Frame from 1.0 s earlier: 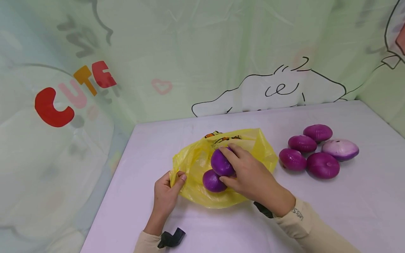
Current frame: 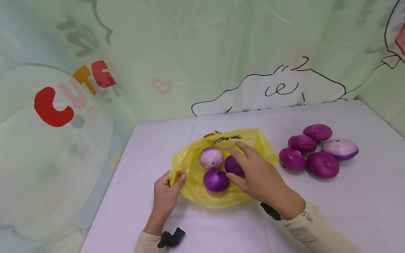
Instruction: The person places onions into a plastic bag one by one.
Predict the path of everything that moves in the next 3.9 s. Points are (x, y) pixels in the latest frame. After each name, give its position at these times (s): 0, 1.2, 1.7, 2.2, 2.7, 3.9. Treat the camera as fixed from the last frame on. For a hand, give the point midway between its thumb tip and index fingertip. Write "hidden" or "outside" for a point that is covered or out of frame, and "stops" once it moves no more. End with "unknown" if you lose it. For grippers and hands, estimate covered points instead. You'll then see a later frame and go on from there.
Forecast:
right hand: (237, 161) (317, 160) (323, 164) (326, 162) stops

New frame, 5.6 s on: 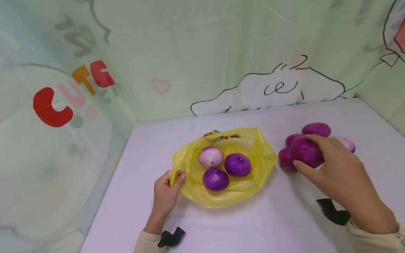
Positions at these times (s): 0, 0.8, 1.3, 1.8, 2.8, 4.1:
magenta onion: (306, 152) (292, 150) (281, 150) (271, 152) (254, 157) (236, 163)
right hand: (310, 151) (296, 149) (286, 151) (276, 152) (258, 158) (240, 164)

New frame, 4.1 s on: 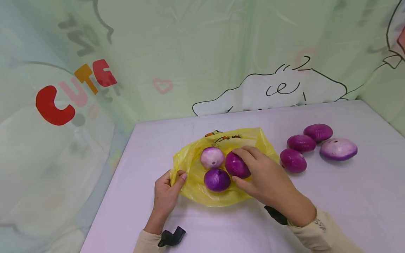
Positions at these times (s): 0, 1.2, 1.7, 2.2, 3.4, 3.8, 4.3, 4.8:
magenta onion: (237, 164) (222, 166) (215, 160) (225, 166) (231, 164) stops
right hand: (242, 165) (228, 167) (228, 165) (230, 170) (298, 156) (296, 157) (297, 159) (295, 161)

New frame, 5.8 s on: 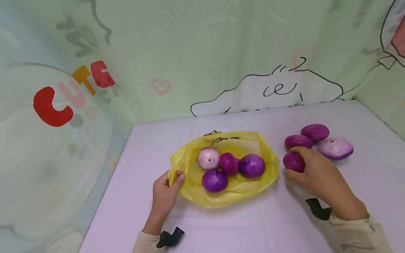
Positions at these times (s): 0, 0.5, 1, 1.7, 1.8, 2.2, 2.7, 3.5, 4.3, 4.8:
magenta onion: (294, 162) (294, 160) (292, 157) (286, 153) (284, 153) (275, 152) (266, 153) (253, 158) (244, 163) (236, 168)
right hand: (298, 160) (298, 157) (296, 155) (288, 153) (286, 152) (277, 151) (269, 152) (255, 159) (246, 164) (241, 168)

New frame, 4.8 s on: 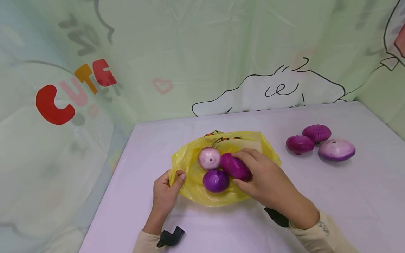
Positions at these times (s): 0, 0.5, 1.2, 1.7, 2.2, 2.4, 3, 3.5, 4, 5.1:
magenta onion: (237, 168) (235, 174) (232, 180) (232, 184) (235, 189) (236, 191) stops
right hand: (242, 168) (239, 174) (236, 181) (235, 186) (237, 182) (240, 180) (272, 162) (316, 144) (331, 143) (346, 151)

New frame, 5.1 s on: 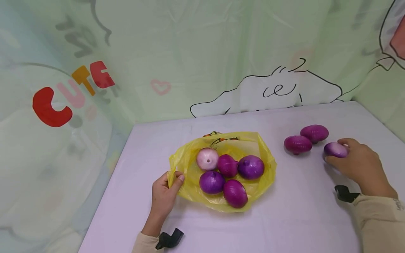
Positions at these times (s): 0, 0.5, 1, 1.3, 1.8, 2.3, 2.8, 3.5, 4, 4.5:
white and purple flat onion: (336, 150) (336, 152) (336, 147) (333, 146) (327, 142) (318, 142) (310, 142) (299, 144) (289, 145) (281, 146)
right hand: (343, 150) (342, 151) (341, 145) (336, 142) (328, 140) (319, 139) (311, 140) (300, 143) (291, 145) (283, 148)

